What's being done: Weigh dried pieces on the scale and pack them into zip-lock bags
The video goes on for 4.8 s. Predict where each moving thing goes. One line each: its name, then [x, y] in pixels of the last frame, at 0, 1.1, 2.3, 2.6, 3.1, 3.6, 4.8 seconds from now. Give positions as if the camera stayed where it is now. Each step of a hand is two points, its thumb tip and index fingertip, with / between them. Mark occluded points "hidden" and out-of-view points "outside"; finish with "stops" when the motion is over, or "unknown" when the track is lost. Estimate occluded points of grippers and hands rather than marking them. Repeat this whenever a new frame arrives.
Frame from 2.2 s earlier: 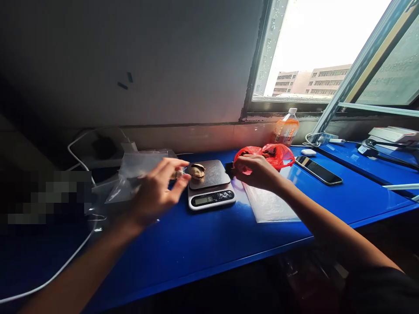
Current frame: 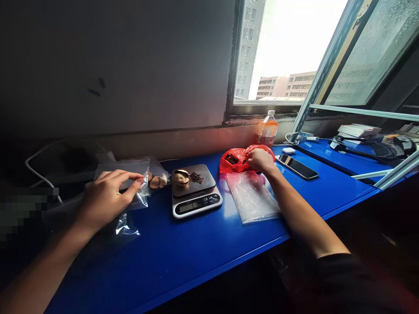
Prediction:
small dark dried peel: hidden hidden hidden hidden hidden [257, 154] [205, 176]
left hand: [142, 178]/[143, 178] [148, 185]/[150, 184] [151, 189]/[153, 186] [151, 190]/[153, 187] [153, 192]/[155, 188] [152, 192]/[154, 188] [154, 195]/[158, 190]

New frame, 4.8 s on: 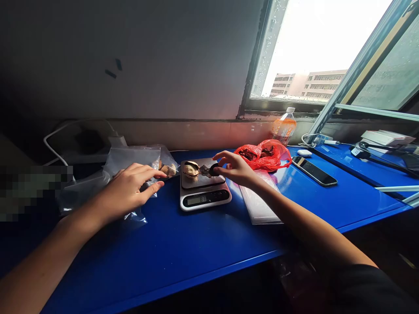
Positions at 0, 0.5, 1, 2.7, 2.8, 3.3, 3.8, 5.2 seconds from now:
small dark dried peel: [215, 169] [218, 178] [218, 178] hidden hidden hidden hidden hidden
right hand: [214, 170]/[212, 164] [230, 155]/[230, 158] [222, 169]/[227, 172] unknown

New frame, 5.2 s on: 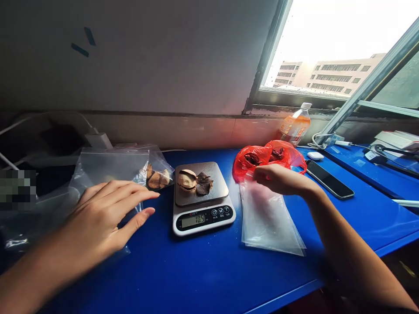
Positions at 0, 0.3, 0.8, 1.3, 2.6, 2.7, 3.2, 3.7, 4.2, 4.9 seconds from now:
clear zip-lock bag: hidden [247, 247] [167, 242] [161, 240] [166, 259] [165, 257] [153, 248] [177, 262] [179, 264] [151, 248]
left hand: [151, 209]/[157, 198] [153, 219]/[171, 214] [204, 262]/[201, 275] [193, 247]/[184, 270] [196, 249]/[190, 275] [194, 249]/[186, 277] [186, 246]/[178, 273] [190, 267]/[198, 243] [197, 285]/[210, 220] [179, 265]/[154, 191]

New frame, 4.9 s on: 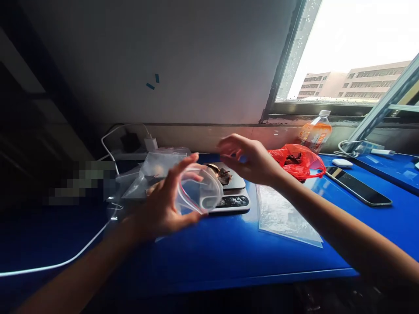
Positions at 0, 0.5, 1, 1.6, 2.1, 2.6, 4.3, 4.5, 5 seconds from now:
pale round dried peel: [212, 170] [218, 157] [232, 166] [232, 173] [209, 204] [195, 199] [214, 205] [220, 204] [220, 213]
dark flat dried peel: [225, 176] [225, 176] [225, 176] [225, 176] [227, 178] [229, 179] [221, 191] [228, 190] [236, 223]
clear zip-lock bag: [191, 196] [186, 191] [198, 202] [201, 204] [200, 205] [198, 200] [215, 215] [224, 203] [225, 201]
left hand: [205, 217]/[196, 159] [197, 206]/[188, 158] [206, 217]/[205, 172] [209, 223]/[205, 172] [212, 225]/[203, 172] [208, 222]/[195, 165] unknown
right hand: [221, 161]/[215, 155] [206, 154]/[212, 160] [229, 165]/[231, 165] [229, 186]/[226, 168] [218, 214]/[211, 194] [227, 195]/[218, 179] [236, 171]/[237, 170] [241, 168]/[241, 165] [246, 167]/[246, 164]

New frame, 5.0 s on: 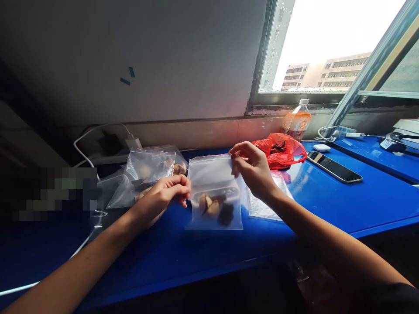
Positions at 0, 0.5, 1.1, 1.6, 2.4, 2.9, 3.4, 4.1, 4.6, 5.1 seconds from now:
pale round dried peel: [209, 206] [221, 223] [219, 234] [223, 242] [156, 196] [134, 180] [146, 189] stops
dark flat dried peel: [226, 213] [240, 220] [240, 237] [246, 244] [178, 199] [156, 184] hidden hidden hidden hidden
clear zip-lock bag: [214, 194] [219, 206] [218, 220] [223, 230] [160, 183] [139, 168] [147, 178] stops
red plastic bag: [276, 152] [276, 152] [276, 152] [276, 152] [276, 152] [269, 154] [267, 154] [274, 154] stops
brown curled dried peel: hidden hidden hidden hidden hidden hidden hidden [249, 144] [211, 173] [214, 177]
left hand: [192, 186]/[188, 193] [192, 183]/[190, 189] [189, 187]/[188, 193] [188, 191]/[184, 203] unknown
right hand: [233, 158]/[232, 155] [227, 164]/[225, 161] [209, 180]/[196, 170] [204, 190]/[184, 186] [284, 128]/[274, 125] unknown

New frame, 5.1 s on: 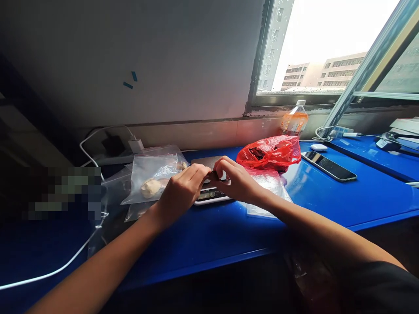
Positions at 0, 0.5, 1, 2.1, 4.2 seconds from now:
brown curled dried peel: [213, 176] [206, 179] [207, 184] [207, 170] [208, 172]
left hand: [205, 175]/[211, 174] [198, 176]/[201, 177] [197, 180]/[207, 179] [206, 169]/[208, 166] unknown
right hand: [213, 178]/[220, 179] [215, 184]/[214, 170] [216, 189]/[212, 189] [225, 162]/[224, 165] [263, 148]/[258, 146]

